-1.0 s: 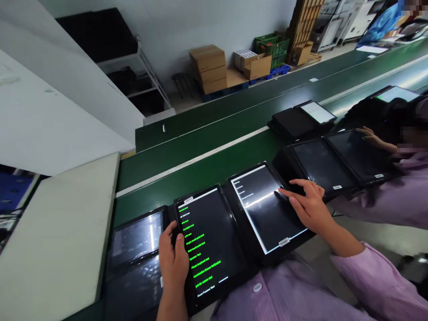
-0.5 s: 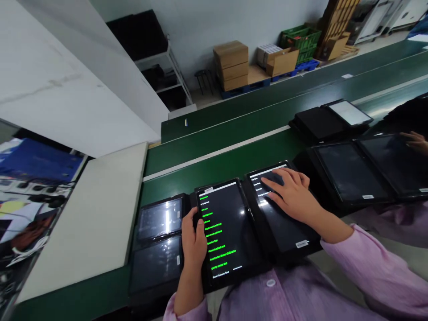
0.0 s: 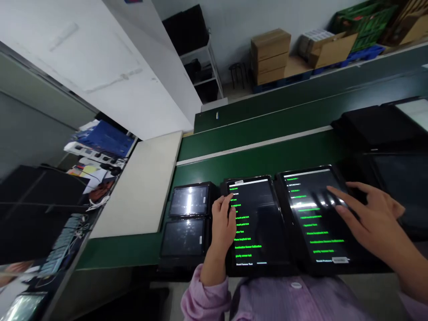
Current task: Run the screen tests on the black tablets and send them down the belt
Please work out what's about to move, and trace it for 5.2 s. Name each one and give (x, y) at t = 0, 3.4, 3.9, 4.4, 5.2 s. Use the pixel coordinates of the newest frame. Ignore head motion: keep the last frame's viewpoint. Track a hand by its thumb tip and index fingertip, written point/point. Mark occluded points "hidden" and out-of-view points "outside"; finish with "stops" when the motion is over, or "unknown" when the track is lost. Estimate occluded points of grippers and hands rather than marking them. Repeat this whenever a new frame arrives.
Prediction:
black tablet: (254, 223) hidden (245, 160) stops
black tablet: (322, 218) (269, 157) (270, 153) stops
right hand: (339, 205)/(325, 191) (281, 159)/(282, 159) (320, 169)/(319, 164) (303, 184)/(311, 177) (345, 253)/(330, 235)

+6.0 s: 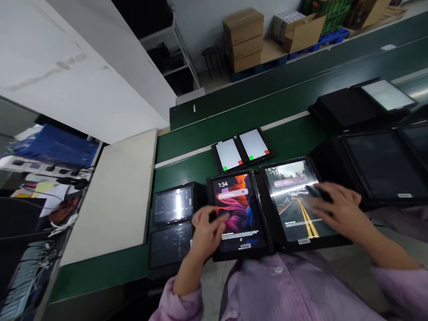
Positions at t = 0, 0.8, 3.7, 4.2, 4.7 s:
black tablet: (296, 202) (296, 202) (354, 85) (352, 99) (354, 96)
left hand: (219, 220)/(226, 215) (220, 220)/(214, 206) unknown
right hand: (314, 208)/(303, 201) (321, 205)/(309, 199) (353, 90)/(359, 72) (355, 93)/(359, 91) (335, 104)/(331, 107)

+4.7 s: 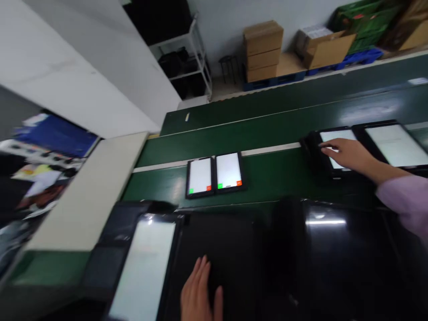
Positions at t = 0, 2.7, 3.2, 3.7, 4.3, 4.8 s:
right hand: (322, 147)/(320, 148) (176, 267)/(179, 256) unknown

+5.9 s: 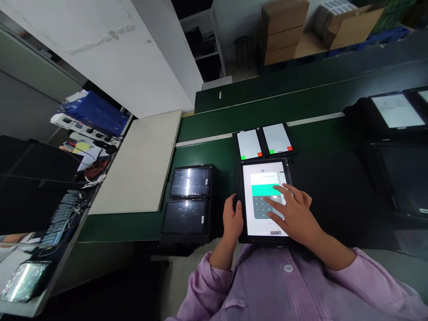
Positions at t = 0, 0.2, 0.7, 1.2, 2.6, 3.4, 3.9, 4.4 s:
right hand: (270, 208)/(264, 198) (288, 206)/(276, 197) (293, 209)/(281, 206) (287, 194)/(277, 187) (269, 207)/(260, 201) (281, 196)/(273, 191) (301, 212)/(287, 207) (269, 189)/(264, 181)

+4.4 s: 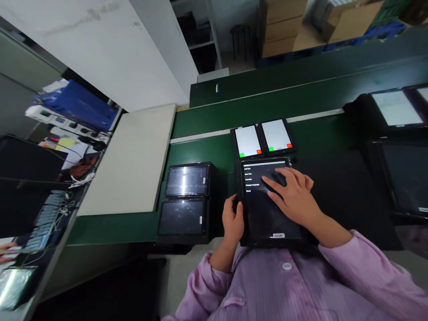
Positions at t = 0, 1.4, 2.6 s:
right hand: (270, 189)/(264, 181) (266, 224)/(267, 221) (279, 196)/(267, 191)

